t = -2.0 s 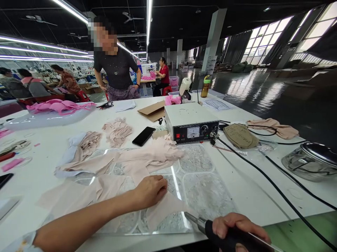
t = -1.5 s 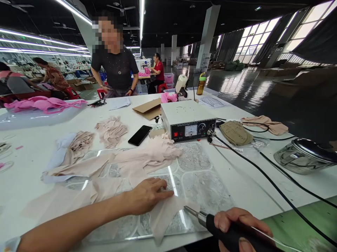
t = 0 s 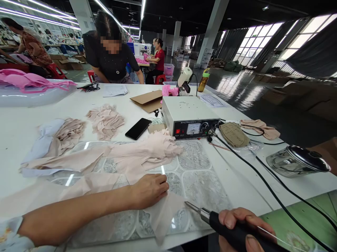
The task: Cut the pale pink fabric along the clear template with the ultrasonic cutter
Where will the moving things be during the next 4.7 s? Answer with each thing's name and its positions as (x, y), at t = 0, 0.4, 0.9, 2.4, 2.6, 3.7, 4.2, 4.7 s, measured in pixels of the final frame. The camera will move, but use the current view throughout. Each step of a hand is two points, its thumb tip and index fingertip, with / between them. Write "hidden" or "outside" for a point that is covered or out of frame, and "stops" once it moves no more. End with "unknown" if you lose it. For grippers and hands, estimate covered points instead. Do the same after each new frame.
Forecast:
black-handled ultrasonic cutter: (243, 233) outside outside outside outside outside outside outside
pale pink fabric piece: (163, 211) (165, 204) (164, 200) (163, 198) (163, 198) (162, 197) stops
left hand: (165, 190)/(163, 192) (169, 193)/(173, 189) (184, 195)/(188, 197) (186, 193)/(186, 197) (187, 194)/(186, 198) (190, 194)/(184, 197) (188, 194)/(185, 198) (186, 200)/(189, 204)
right hand: (252, 232)/(250, 225) outside outside outside outside outside outside outside

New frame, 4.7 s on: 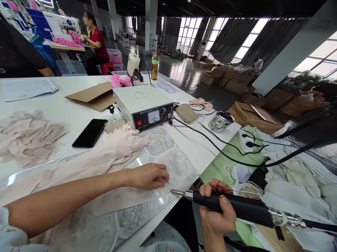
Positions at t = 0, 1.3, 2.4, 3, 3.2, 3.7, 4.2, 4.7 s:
black-handled ultrasonic cutter: (233, 206) (236, 209) (233, 209) (233, 210) (231, 209) (238, 212) (242, 213) (238, 208)
pale pink fabric piece: (137, 196) (135, 199) (134, 200) (134, 201) (134, 201) (134, 198) (139, 196) (145, 189)
left hand: (161, 184)/(164, 186) (162, 186)/(166, 192) (164, 186)/(166, 192) (163, 187)/(167, 192) (163, 186)/(167, 192) (166, 183)/(171, 184) (163, 188)/(169, 189) (162, 193)/(171, 193)

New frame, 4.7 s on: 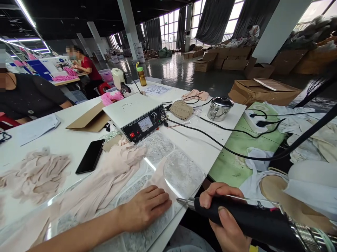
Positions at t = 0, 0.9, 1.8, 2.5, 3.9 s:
black-handled ultrasonic cutter: (243, 218) (241, 217) (236, 214) (227, 211) (204, 196)
pale pink fabric piece: (145, 206) (147, 202) (142, 205) (141, 205) (137, 206)
left hand: (163, 207)/(174, 205) (163, 213)/(174, 207) (160, 205)/(173, 197) (160, 208)/(173, 197) (164, 213)/(174, 201)
right hand: (223, 203)/(221, 196) (217, 205)/(219, 196) (217, 204)/(219, 198) (214, 204)/(219, 197) (199, 190)/(200, 185)

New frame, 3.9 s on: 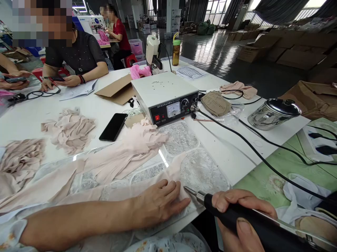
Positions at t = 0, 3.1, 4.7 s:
black-handled ultrasonic cutter: (250, 223) hidden (268, 238)
left hand: (176, 205)/(190, 199) (169, 205)/(181, 194) (169, 205)/(180, 190)

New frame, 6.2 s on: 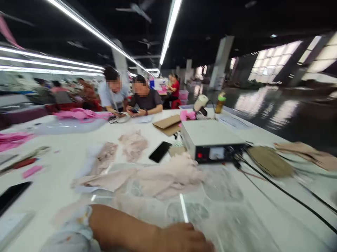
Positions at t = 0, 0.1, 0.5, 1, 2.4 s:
pale pink fabric piece: (145, 218) (173, 246) (190, 251) (190, 248) (182, 235)
left hand: outside outside (196, 247)/(209, 247) (198, 241)/(208, 240) (199, 237)/(208, 233)

